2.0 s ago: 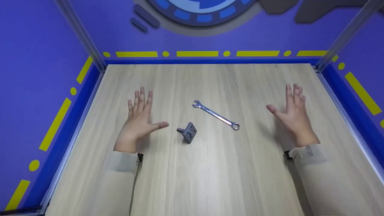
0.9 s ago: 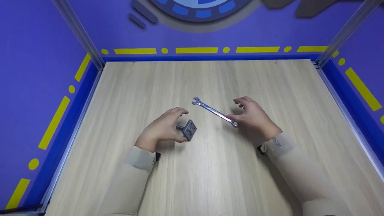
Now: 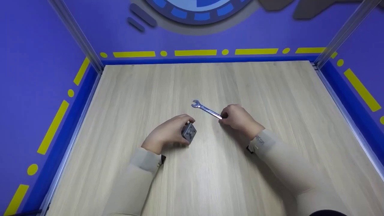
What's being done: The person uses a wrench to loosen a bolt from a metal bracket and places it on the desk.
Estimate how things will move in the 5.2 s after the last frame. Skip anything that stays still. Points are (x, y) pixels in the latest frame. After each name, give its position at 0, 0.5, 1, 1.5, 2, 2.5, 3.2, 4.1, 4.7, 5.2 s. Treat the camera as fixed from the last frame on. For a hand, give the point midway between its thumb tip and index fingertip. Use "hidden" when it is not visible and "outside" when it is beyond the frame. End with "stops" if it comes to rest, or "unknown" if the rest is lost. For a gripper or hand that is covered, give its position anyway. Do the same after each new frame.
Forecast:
silver combination wrench: (215, 114) (215, 113) (217, 109) (221, 103) (219, 104) (212, 111) (207, 111) (215, 114) (223, 105) (213, 106)
square metal bracket: (189, 133) (188, 132) (187, 127) (183, 119) (183, 111) (181, 104) (182, 103) (196, 127) (188, 117) (185, 103)
steel hex bolt: (190, 133) (189, 132) (188, 126) (185, 118) (184, 110) (183, 103) (184, 100) (198, 124) (190, 114) (187, 100)
left hand: (194, 134) (192, 136) (191, 130) (188, 123) (187, 115) (186, 107) (189, 105) (201, 132) (194, 121) (190, 105)
right hand: (222, 122) (224, 121) (226, 116) (229, 111) (230, 113) (223, 119) (218, 120) (221, 114) (229, 108) (221, 113)

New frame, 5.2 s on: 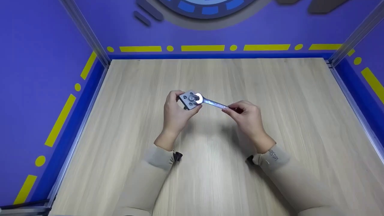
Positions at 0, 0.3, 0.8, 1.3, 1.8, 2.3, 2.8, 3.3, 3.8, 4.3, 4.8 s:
silver combination wrench: (218, 105) (217, 106) (217, 106) (218, 108) (225, 116) (230, 118) (228, 105) (222, 108) (225, 111) (227, 125) (231, 120)
square metal bracket: (190, 100) (190, 101) (191, 101) (194, 103) (206, 128) (204, 134) (197, 104) (198, 105) (203, 113) (209, 141) (206, 139)
steel hex bolt: (191, 98) (192, 99) (192, 99) (196, 101) (208, 127) (206, 132) (198, 102) (201, 103) (205, 111) (212, 139) (208, 137)
left hand: (195, 103) (196, 103) (196, 103) (199, 106) (211, 133) (208, 139) (202, 107) (203, 107) (208, 117) (213, 146) (209, 144)
right hand: (227, 112) (225, 113) (226, 113) (226, 115) (231, 118) (236, 119) (237, 111) (231, 115) (233, 117) (233, 126) (238, 120)

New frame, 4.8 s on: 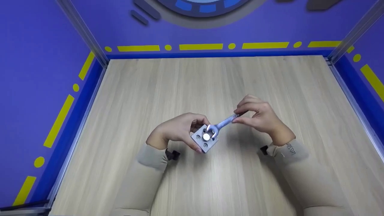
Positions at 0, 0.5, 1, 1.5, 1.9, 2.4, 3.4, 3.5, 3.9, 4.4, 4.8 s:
silver combination wrench: (229, 119) (228, 103) (218, 106) (218, 111) (221, 124) (225, 127) (217, 110) (218, 109) (220, 110) (223, 111) (224, 115)
square metal bracket: (205, 139) (195, 102) (196, 103) (200, 109) (208, 135) (204, 143) (196, 103) (196, 103) (198, 105) (200, 108) (203, 113)
steel hex bolt: (206, 137) (196, 100) (199, 101) (202, 107) (210, 132) (205, 141) (199, 101) (199, 101) (200, 104) (202, 106) (205, 111)
left hand: (208, 143) (200, 106) (201, 105) (206, 113) (211, 141) (205, 148) (202, 106) (202, 106) (204, 108) (205, 111) (208, 117)
right hand: (236, 119) (238, 106) (229, 111) (230, 115) (232, 123) (232, 125) (230, 113) (230, 113) (231, 114) (234, 114) (233, 116)

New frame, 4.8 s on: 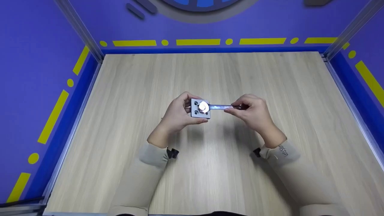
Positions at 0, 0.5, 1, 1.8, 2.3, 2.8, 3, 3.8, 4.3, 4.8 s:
silver combination wrench: (224, 107) (226, 115) (233, 116) (261, 87) (260, 93) stops
square metal bracket: (200, 109) (207, 132) (207, 144) (191, 103) (188, 102) (188, 102) (190, 102) (202, 108) stops
steel hex bolt: (203, 107) (209, 129) (209, 142) (192, 101) (189, 101) (189, 101) (192, 101) (205, 107) (205, 110) (206, 107)
left hand: (205, 113) (211, 137) (209, 149) (195, 106) (191, 106) (192, 105) (193, 105) (205, 112) (209, 112) (208, 110)
right hand: (231, 112) (231, 117) (234, 116) (268, 93) (267, 98) (264, 92) (254, 89) (212, 108) (210, 112) (210, 109)

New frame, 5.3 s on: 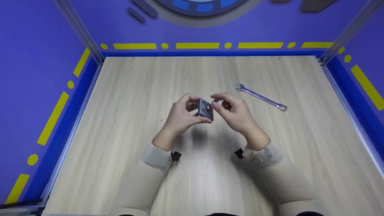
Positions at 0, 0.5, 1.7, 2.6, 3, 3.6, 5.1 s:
square metal bracket: (205, 110) (206, 110) (203, 98) (205, 102) (210, 103) (207, 101) (207, 102)
steel hex bolt: (207, 109) (204, 111) (202, 99) (205, 103) stops
left hand: (208, 113) (210, 114) (208, 102) (211, 107) (215, 106) (213, 104) (212, 105)

